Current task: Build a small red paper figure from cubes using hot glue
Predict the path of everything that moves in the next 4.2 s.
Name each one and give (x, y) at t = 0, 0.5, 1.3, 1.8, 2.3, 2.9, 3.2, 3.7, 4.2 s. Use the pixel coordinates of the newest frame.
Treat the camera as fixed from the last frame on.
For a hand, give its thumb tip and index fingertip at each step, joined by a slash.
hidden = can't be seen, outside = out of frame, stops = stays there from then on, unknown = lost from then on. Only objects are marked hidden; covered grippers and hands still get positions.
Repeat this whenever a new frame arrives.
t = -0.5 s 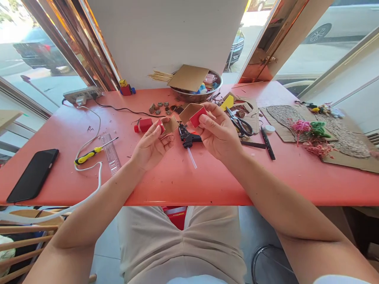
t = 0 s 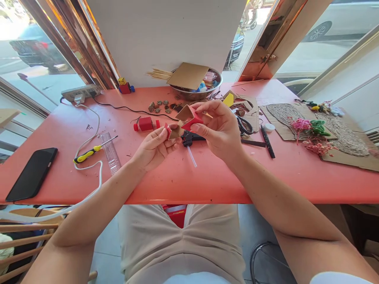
larger red folded cardboard sleeve: (189, 118) (185, 123) (183, 128) (181, 129) (180, 132) (180, 132) (181, 131) (183, 133) (186, 133)
left hand: (174, 126)/(172, 127) (178, 131)/(171, 133) (174, 125)/(176, 132) (174, 125)/(175, 130) (174, 125)/(174, 131) (173, 124)/(173, 131) (173, 124)/(173, 130) (180, 132)/(174, 130) (178, 139)/(176, 127)
right hand: (190, 128)/(195, 113) (179, 137)/(190, 122) (180, 140)/(187, 124) (178, 139)/(185, 126) (176, 141)/(183, 128) (175, 144)/(182, 129) (176, 142)/(182, 129) (173, 149)/(183, 132) (181, 143)/(175, 128)

